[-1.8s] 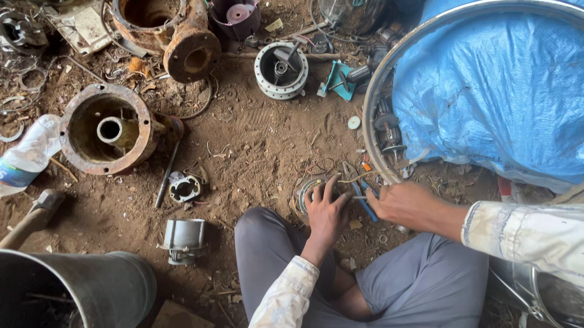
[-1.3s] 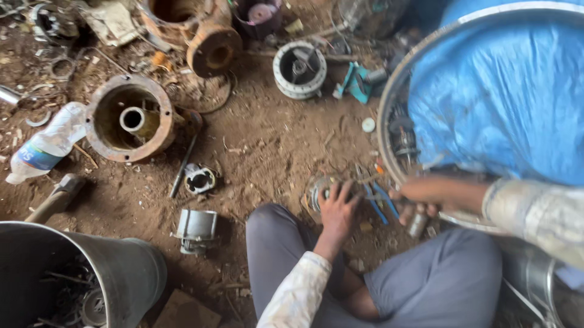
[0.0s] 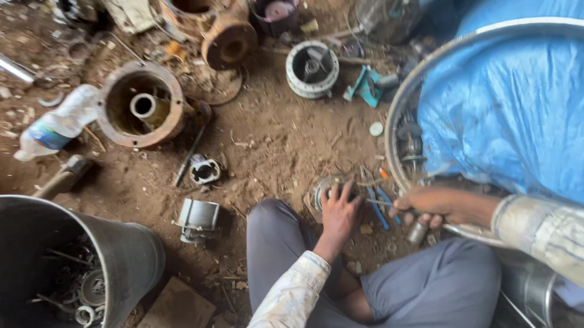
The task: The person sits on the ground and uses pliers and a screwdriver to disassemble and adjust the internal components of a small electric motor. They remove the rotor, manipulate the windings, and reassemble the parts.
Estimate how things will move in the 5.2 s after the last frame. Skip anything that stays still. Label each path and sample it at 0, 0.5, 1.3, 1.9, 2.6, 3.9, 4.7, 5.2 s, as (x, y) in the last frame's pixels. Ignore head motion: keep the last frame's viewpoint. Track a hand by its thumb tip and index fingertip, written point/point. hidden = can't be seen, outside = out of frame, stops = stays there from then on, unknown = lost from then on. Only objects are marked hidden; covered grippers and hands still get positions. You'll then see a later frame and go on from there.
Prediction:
small electric motor with wires: (328, 194) (331, 195) (333, 195) (334, 195) (333, 197) (340, 197) stops
dark-handled screwdriver: (401, 208) (394, 202) (400, 206) (401, 200) (384, 198) (408, 210) (403, 207) (412, 212)
left hand: (363, 207)/(363, 194) (363, 214)/(363, 197) (366, 209)/(366, 195) (364, 215)/(365, 195) (367, 209)/(365, 196) (368, 208)/(364, 200) (375, 208)/(373, 200) (370, 210)/(373, 202)
right hand: (399, 206)/(395, 216) (412, 211)/(400, 198) (402, 210)/(405, 219) (403, 206)/(397, 201) (405, 200)/(405, 193) (409, 208)/(412, 220) (426, 215)/(414, 200) (413, 210)/(416, 222)

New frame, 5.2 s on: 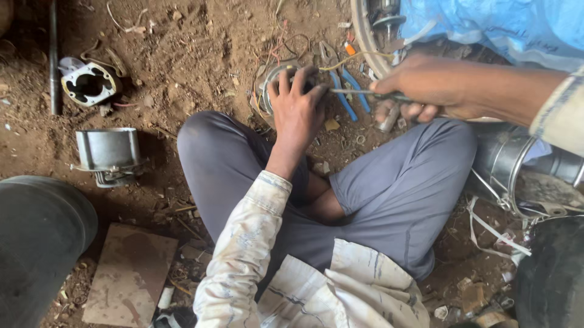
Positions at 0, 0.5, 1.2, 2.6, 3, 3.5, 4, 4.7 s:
dark-handled screwdriver: (376, 94) (363, 90) (374, 97) (376, 88) (375, 81) (375, 83) (363, 82) (362, 82)
right hand: (378, 91)/(379, 105) (398, 92)/(372, 76) (376, 100)/(387, 100) (371, 90)/(379, 106) (393, 91)/(392, 81) (375, 82)/(379, 93) (387, 87)/(385, 75) (367, 87)/(382, 85)

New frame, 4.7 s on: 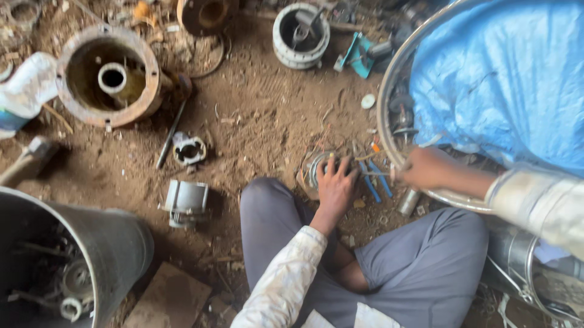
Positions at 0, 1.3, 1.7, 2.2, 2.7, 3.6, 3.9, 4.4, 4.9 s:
small electric motor with wires: (326, 169) (332, 179) (330, 175) (329, 173) (339, 182) (333, 180) stops
dark-handled screwdriver: (392, 174) (388, 248) (390, 250) (392, 250) (409, 214) (396, 201) (399, 198) (393, 196) (391, 185)
left hand: (358, 184)/(358, 168) (358, 190)/(356, 181) (352, 190)/(349, 182) (347, 186)/(347, 186) (377, 196)/(383, 195) (365, 186)/(380, 182) (365, 186)/(378, 183) (363, 182)/(376, 184) (359, 180)/(374, 191)
right hand: (396, 178)/(408, 179) (389, 256)/(392, 250) (390, 257)/(393, 253) (391, 257)/(395, 254) (409, 222)/(416, 218) (403, 203)/(409, 212) (407, 196)/(410, 211) (400, 195)/(405, 208) (393, 184)/(399, 198)

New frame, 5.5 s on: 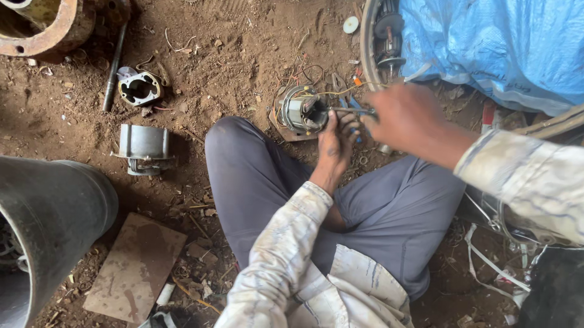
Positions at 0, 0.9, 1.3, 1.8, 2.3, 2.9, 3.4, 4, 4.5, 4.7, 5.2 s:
small electric motor with wires: (304, 111) (305, 113) (302, 111) (300, 115) (297, 111) (292, 117) (289, 122) (297, 118) (289, 118) (289, 120) (294, 112)
dark-handled screwdriver: (363, 112) (366, 114) (368, 111) (362, 114) (349, 96) (340, 113) (349, 129) (357, 142) (353, 137) (351, 133) (341, 127)
left hand: (330, 113)/(346, 112) (333, 113)/(340, 110) (332, 118)/(341, 112) (354, 151)/(349, 134) (323, 119)/(331, 102) (323, 116)/(319, 110) (316, 127)/(315, 102) (326, 121)/(321, 109) (316, 130)/(316, 121) (318, 134)/(318, 125) (330, 112)/(325, 105)
right hand: (370, 122)/(376, 113) (381, 128)/(379, 113) (374, 119)/(390, 111) (369, 124)/(380, 104) (367, 123)/(369, 120) (358, 122)/(361, 122) (364, 130)/(371, 113) (358, 148)/(367, 144) (351, 143)/(360, 137) (348, 139)/(355, 132) (339, 131)/(343, 113)

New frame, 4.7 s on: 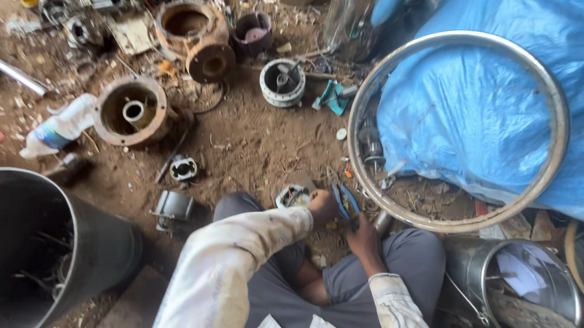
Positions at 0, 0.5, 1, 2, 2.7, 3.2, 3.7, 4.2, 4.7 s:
small electric motor with wires: (294, 199) (297, 192) (304, 199) (295, 196) (296, 193) (299, 193) (303, 196) (310, 202) (305, 206)
dark-handled screwdriver: (350, 219) (336, 210) (331, 215) (322, 226) stops
left hand: (319, 215)/(320, 208) (329, 197)/(326, 191) (311, 208)/(298, 181) (306, 206)/(303, 183) (308, 205)/(304, 181) (309, 204)/(305, 181) (308, 205)/(301, 182) (313, 232)/(310, 187) (309, 221)/(307, 194)
right hand: (346, 223)/(353, 218) (333, 212)/(338, 197) (320, 201)/(322, 196) (329, 205)/(326, 212) (325, 206)/(326, 205) (351, 231)/(358, 228) (463, 288)/(456, 293) (495, 305)/(472, 295) (388, 267)/(385, 272)

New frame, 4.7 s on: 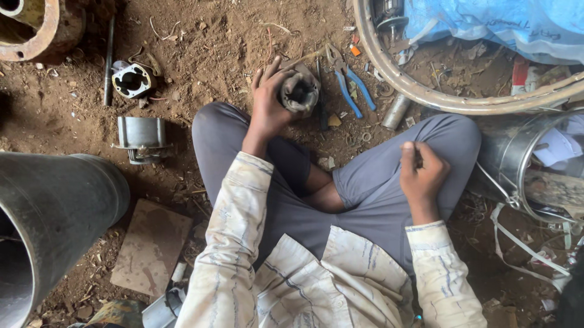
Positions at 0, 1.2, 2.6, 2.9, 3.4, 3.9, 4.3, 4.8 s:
small electric motor with wires: (298, 92) (293, 85) (281, 71) (286, 74) (272, 66) (273, 64) (271, 63) (264, 58)
blue-handled pliers: (349, 82) (349, 82) (351, 92) (369, 116) (382, 111) (351, 113) (329, 137) (337, 130)
left hand: (307, 109)/(298, 74) (289, 78)/(286, 68) (304, 80)/(277, 49) (307, 85)/(281, 53) (287, 67)/(258, 46) (250, 59)/(247, 50) (240, 55)/(253, 44) (225, 53)/(259, 39)
right hand: (410, 141)/(406, 146) (288, 102)/(313, 82) (348, 104)/(367, 98) (376, 135)/(351, 119) (374, 130)/(357, 124) (334, 135)/(338, 139) (319, 145)/(312, 153) (327, 139)/(321, 145)

